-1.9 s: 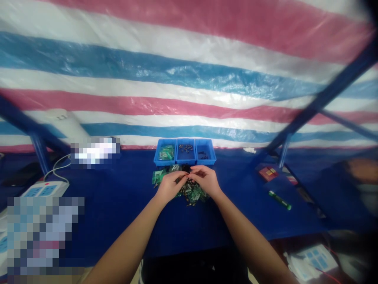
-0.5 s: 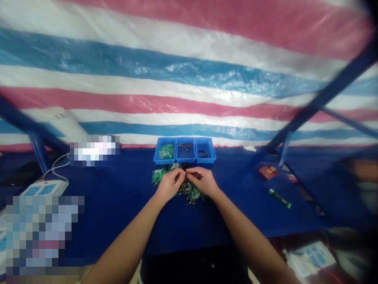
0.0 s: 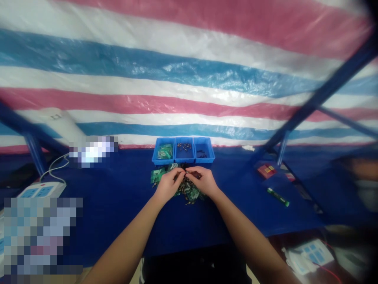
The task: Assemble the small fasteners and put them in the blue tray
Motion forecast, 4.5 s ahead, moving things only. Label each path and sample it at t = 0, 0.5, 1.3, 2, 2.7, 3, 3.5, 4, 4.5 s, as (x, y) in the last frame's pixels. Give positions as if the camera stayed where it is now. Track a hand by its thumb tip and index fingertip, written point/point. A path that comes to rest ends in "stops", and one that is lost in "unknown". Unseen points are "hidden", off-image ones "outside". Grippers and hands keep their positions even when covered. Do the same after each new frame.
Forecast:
right hand: (187, 176)/(186, 171) (187, 176)/(185, 172) (188, 176)/(185, 172) (187, 176)/(185, 172) (188, 176)/(186, 172) (188, 176)/(185, 172) (189, 174)/(187, 170) (191, 172)/(190, 164) (194, 172)/(192, 168)

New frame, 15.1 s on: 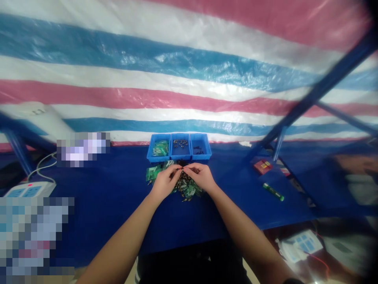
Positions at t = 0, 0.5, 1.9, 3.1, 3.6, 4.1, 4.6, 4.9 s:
small black fastener: (182, 168) (183, 168) (196, 160) hidden hidden hidden hidden hidden
small black fastener: hidden hidden hidden (193, 164) (184, 169) stops
right hand: (185, 170)/(184, 169) (186, 170)/(185, 169) (198, 160)/(195, 158) (195, 163)/(193, 165) (186, 169)/(185, 170) (186, 170)/(185, 168) stops

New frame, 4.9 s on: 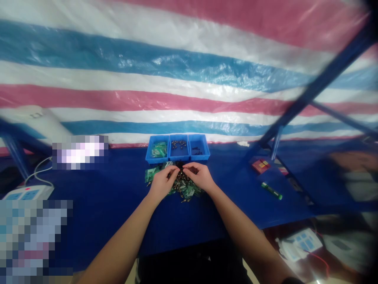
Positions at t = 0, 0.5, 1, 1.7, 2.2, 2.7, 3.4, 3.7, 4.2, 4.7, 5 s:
right hand: (184, 170)/(183, 167) (184, 171)/(183, 168) (184, 172)/(182, 168) (184, 171)/(182, 168) (184, 172)/(182, 169) (184, 171)/(182, 169) (183, 172)/(181, 170) (182, 173)/(181, 170) (184, 172)/(182, 169) (196, 159)/(197, 149) (193, 164)/(191, 161)

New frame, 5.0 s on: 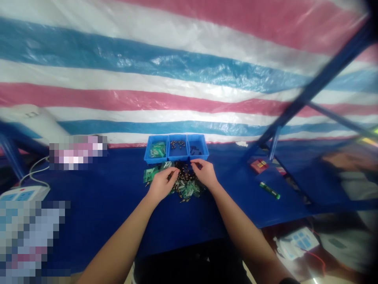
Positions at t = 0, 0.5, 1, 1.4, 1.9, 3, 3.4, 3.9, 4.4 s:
small black fastener: hidden (188, 169) (183, 168) (179, 169) stops
right hand: (192, 164)/(190, 162) (189, 171)/(187, 171) (186, 169)/(184, 168) (183, 173)/(180, 171) stops

